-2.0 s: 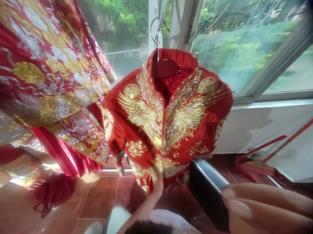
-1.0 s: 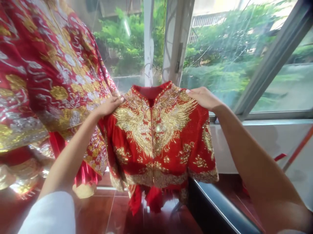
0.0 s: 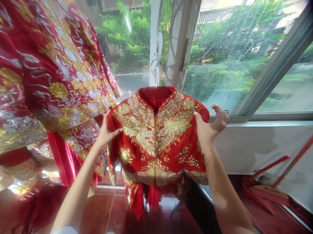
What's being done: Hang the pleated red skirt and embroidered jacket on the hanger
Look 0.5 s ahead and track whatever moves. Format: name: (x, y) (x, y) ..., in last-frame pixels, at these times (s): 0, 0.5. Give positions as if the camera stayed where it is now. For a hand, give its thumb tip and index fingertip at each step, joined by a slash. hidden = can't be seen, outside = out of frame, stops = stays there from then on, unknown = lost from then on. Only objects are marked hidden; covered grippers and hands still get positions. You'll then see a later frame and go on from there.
left hand: (123, 130)/(110, 111) (143, 102)/(136, 99)
right hand: (196, 113)/(208, 108) (157, 122)/(164, 118)

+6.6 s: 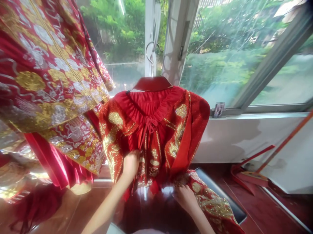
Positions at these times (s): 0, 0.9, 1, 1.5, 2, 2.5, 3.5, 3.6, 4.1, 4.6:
red jacket with gold embroidery: (210, 203) (210, 209) stops
pleated red skirt: (152, 136) (151, 146) (152, 147) (154, 142) (153, 140) (154, 140) (153, 147) (158, 148) (152, 157) (148, 174)
left hand: (138, 154)/(140, 156) (139, 140)/(144, 139) (141, 145)/(145, 145) (155, 149)/(151, 143) (145, 147)/(143, 151) (139, 151)/(143, 149) (107, 111)/(103, 108) (101, 110)/(100, 108) (97, 115)/(96, 115) (115, 149)/(113, 153)
right hand: (177, 194)/(176, 193) (153, 138)/(154, 140) (151, 147)/(155, 146) (151, 161)/(152, 167) (149, 147)/(148, 152) (161, 172)/(164, 182) unknown

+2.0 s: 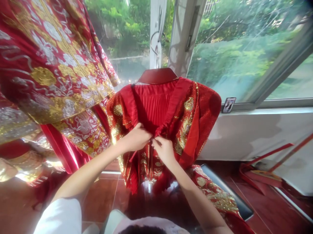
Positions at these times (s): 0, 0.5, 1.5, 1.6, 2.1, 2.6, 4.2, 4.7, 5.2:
pleated red skirt: (156, 133) (158, 134) (157, 140) (161, 140) (155, 148) (152, 166) (151, 156) (149, 141) (159, 144)
left hand: (149, 139)/(147, 143) (143, 141)/(147, 140) (112, 104)/(108, 101) (106, 102)/(106, 101) (103, 108)/(102, 108) (120, 141)/(119, 145) (107, 98)/(105, 98) (105, 67)/(103, 68) (190, 75)/(183, 73)
right hand: (153, 139)/(152, 144) (164, 164)/(167, 173) unknown

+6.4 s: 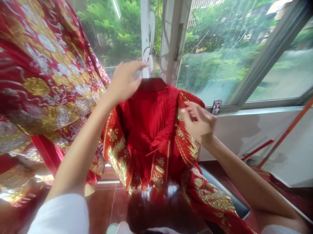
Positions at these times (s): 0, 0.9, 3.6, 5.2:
left hand: (140, 79)/(149, 69) (97, 106)/(110, 112) (113, 99)/(118, 102) (107, 93)/(110, 101)
right hand: (181, 111)/(181, 103) (185, 93)/(194, 103) (198, 92)/(192, 99) (194, 95)/(195, 98)

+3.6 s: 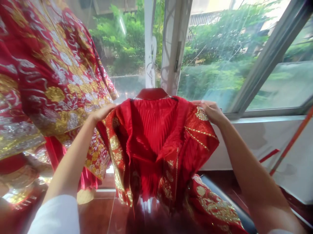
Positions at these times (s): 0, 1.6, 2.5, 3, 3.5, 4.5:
left hand: (119, 105)/(123, 108) (114, 100)/(116, 106) (151, 142)/(151, 144) (150, 167)/(149, 170) (151, 156)/(150, 154) (152, 182)/(153, 186)
right hand: (197, 101)/(191, 107) (193, 103)/(193, 106) (159, 150)/(159, 155) (168, 167)/(172, 163) (164, 175)/(169, 172) (150, 179)/(154, 185)

